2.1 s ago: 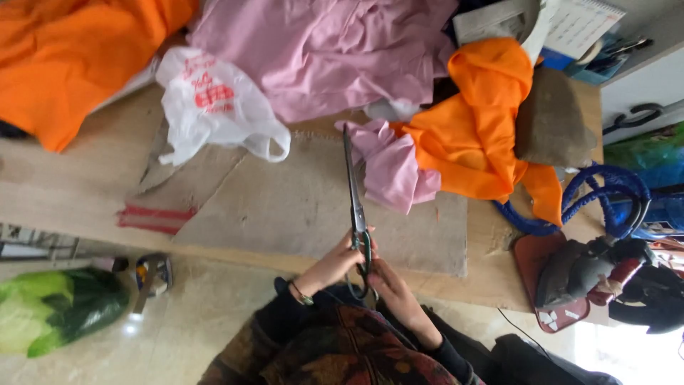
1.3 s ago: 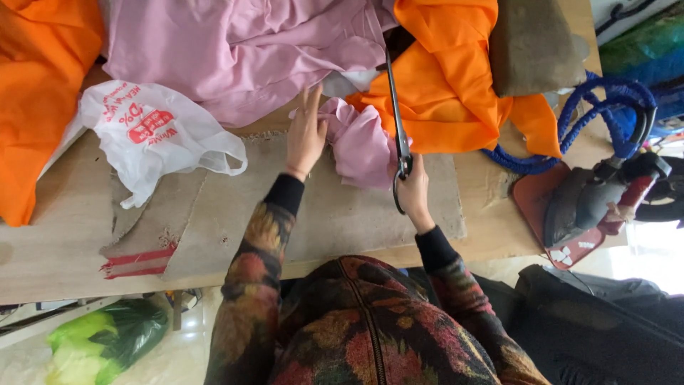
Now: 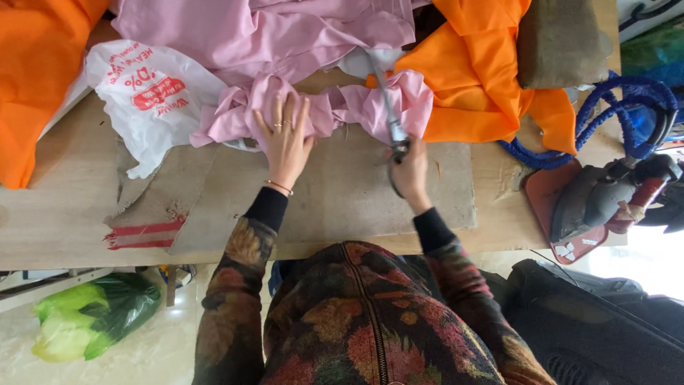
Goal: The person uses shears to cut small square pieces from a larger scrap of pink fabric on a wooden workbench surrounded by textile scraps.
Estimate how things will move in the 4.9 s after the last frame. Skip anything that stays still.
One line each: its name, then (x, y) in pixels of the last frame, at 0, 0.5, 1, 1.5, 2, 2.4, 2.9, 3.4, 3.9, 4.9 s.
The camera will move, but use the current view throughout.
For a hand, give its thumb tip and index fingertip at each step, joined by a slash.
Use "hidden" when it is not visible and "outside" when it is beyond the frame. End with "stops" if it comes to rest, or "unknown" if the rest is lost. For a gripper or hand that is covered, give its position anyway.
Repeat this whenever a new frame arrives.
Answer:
large dark-handled shears: (394, 128) (433, 84) (388, 128) (340, 150) (356, 152) (385, 119) (374, 120) (377, 122) (388, 104) (417, 102)
long pink fabric scrap: (315, 109) (284, 69) (220, 137) (217, 137) (227, 135) (295, 90) (284, 125) (289, 123) (302, 118) (295, 71)
white plastic bag with red print: (153, 98) (153, 98) (108, 109) (115, 123) (152, 118) (152, 118) (152, 118) (152, 118) (152, 118) (244, 74)
left hand: (309, 136)/(307, 96) (151, 31)/(148, 10) (156, 141)/(134, 118) (226, 165)/(218, 169) (213, 135)/(239, 132) (258, 26)/(265, 23) (257, 111)/(264, 104) (264, 126)/(264, 116) (273, 111)/(266, 103) (206, 63)/(195, 66)
right hand: (390, 149)/(406, 136) (423, 101)/(434, 90) (378, 162)/(385, 154) (345, 172)/(356, 155) (353, 178)/(360, 162) (364, 157)/(371, 150) (359, 160)/(361, 149) (364, 163)/(366, 152) (367, 148)/(371, 148) (401, 137)/(407, 127)

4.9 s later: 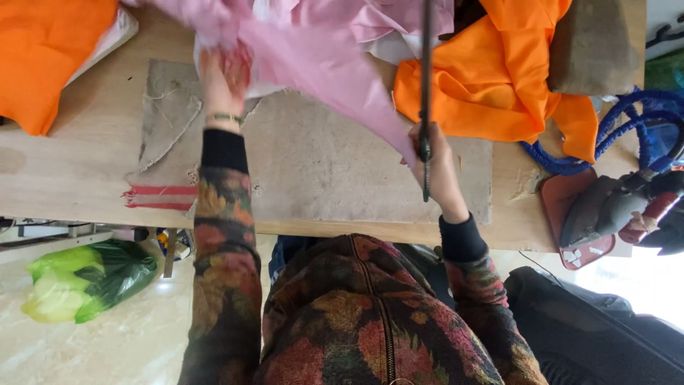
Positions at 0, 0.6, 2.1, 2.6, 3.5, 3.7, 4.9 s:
large dark-handled shears: (425, 107) (406, 115) (368, 193) (350, 195) (323, 185) (302, 178) (298, 150)
long pink fabric scrap: (305, 62) (304, 77) (258, 114) (257, 112) (261, 110) (261, 107) (262, 102)
left hand: (214, 42)/(202, 45) (323, 108)/(313, 119) (313, 192)/(312, 189) (319, 190)/(312, 190) (318, 195)/(316, 193) (319, 195)/(317, 193) (312, 191)/(308, 180)
right hand: (405, 141)/(413, 132) (393, 150)/(399, 139) (383, 200)/(369, 193) (365, 205)/(357, 193) (323, 197)/(325, 189) (297, 187)/(303, 178) (312, 163)/(304, 165)

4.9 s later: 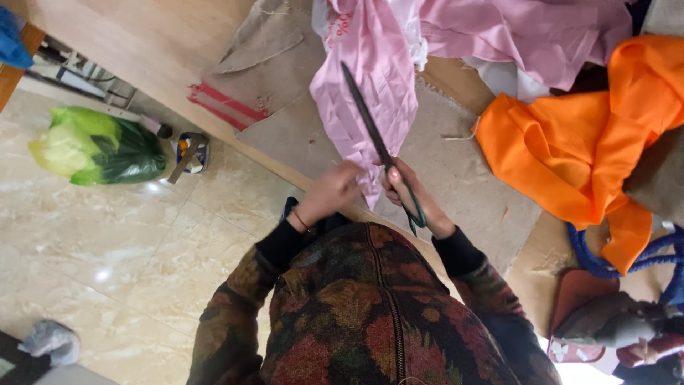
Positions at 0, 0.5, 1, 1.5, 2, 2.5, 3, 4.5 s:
large dark-handled shears: (381, 148) (465, 218) (500, 274) (497, 272) (484, 257) (481, 264) (477, 257) (475, 265)
long pink fabric scrap: (366, 86) (381, 86) (394, 86) (397, 90) stops
left hand: (367, 189)/(367, 176) (344, 113)/(335, 112) (468, 180)/(491, 163) (449, 190)/(469, 180) (449, 191)/(466, 180) (446, 195)/(459, 181) (450, 197)/(461, 180) (422, 203)/(432, 192)
right hand: (391, 167)/(376, 163) (472, 238)/(450, 223) (515, 290)/(476, 283) (509, 282)/(476, 286) (479, 265)/(476, 257) (484, 280)/(473, 269) (474, 268)/(467, 258) (477, 276)/(462, 264)

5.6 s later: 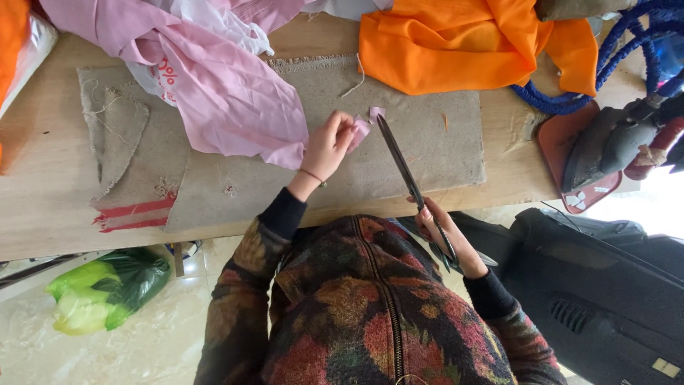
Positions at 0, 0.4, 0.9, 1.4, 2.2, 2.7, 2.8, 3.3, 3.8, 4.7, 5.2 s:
large dark-handled shears: (414, 189) (408, 201) (394, 200) (386, 193) (396, 182) (384, 189) (384, 190) (388, 194) (382, 185) (370, 178) (388, 160)
long pink fabric scrap: (230, 96) (231, 95) (225, 96) (224, 96) (223, 95) (223, 95) (221, 95) (215, 98) (212, 96) (205, 107) (190, 112)
left hand: (354, 129)/(350, 126) (336, 136)/(328, 121) (332, 137)/(323, 123) (330, 140)/(324, 124) (329, 136)/(323, 122) (329, 127)/(321, 100) (324, 132)/(311, 103) (308, 146)/(295, 118) (308, 147)/(296, 119) (304, 144)/(287, 119) (251, 229)/(300, 215)
right hand: (423, 207)/(408, 202) (418, 218)/(403, 214) (396, 213)/(391, 198) (385, 190)/(381, 187) (407, 188)/(390, 195) (392, 196)/(380, 193) (389, 196)/(385, 191) (399, 202)/(390, 196) (378, 182)/(377, 169) (377, 193)/(372, 176) (393, 173)/(387, 160)

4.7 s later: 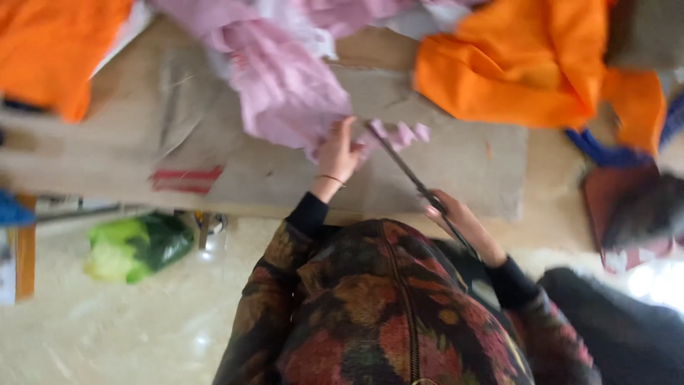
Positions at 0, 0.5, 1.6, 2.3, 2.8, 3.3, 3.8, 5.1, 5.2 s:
large dark-handled shears: (421, 188) (446, 173) (449, 185) (459, 154) (453, 150) stops
long pink fabric scrap: (283, 91) (275, 91) (275, 91) (284, 89) (275, 88) (270, 86) (285, 86) (280, 81) (279, 85)
small pink fabric square: (421, 133) (421, 133) (421, 133) (421, 133) (437, 141) (425, 140) (425, 143) (419, 132) (421, 153)
left hand: (361, 144)/(353, 118) (310, 203)/(360, 200) (376, 176)/(387, 153) (382, 139)/(376, 137) (381, 139)/(380, 133) (358, 127)/(358, 121) (371, 124)/(374, 118) (359, 152)/(349, 137) (360, 156)/(350, 148)
right hand: (424, 205)/(421, 189) (444, 189)/(440, 177) (439, 205)/(449, 187) (458, 187)/(477, 158) (408, 152)/(422, 145) (416, 145)/(419, 144) (420, 144)/(420, 142) (419, 135)/(421, 123) (435, 146)/(440, 132)

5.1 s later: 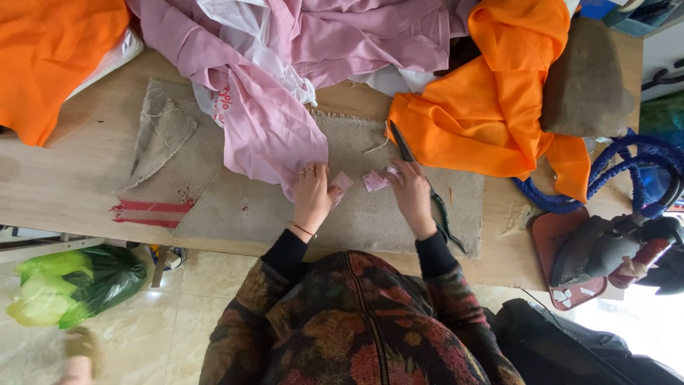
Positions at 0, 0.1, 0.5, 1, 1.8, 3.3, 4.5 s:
large dark-handled shears: (423, 184) (423, 184) (426, 203) (429, 205) (417, 265) (396, 242) (392, 253)
long pink fabric scrap: (262, 123) (260, 127) (263, 137) (266, 138) (267, 147) stops
small pink fabric square: (392, 172) (395, 192) stops
left hand: (336, 189)/(327, 175) (337, 193)/(328, 186) (340, 195)/(336, 183) (351, 179)/(351, 165) (343, 227)/(344, 210) (336, 228)/(338, 213) (332, 226)/(334, 212)
right hand: (392, 174)/(393, 163) (407, 185)/(411, 172) (439, 251)/(450, 223) (435, 249)/(449, 215) (437, 282)/(419, 264) (402, 254)/(397, 235) (402, 268)/(393, 248)

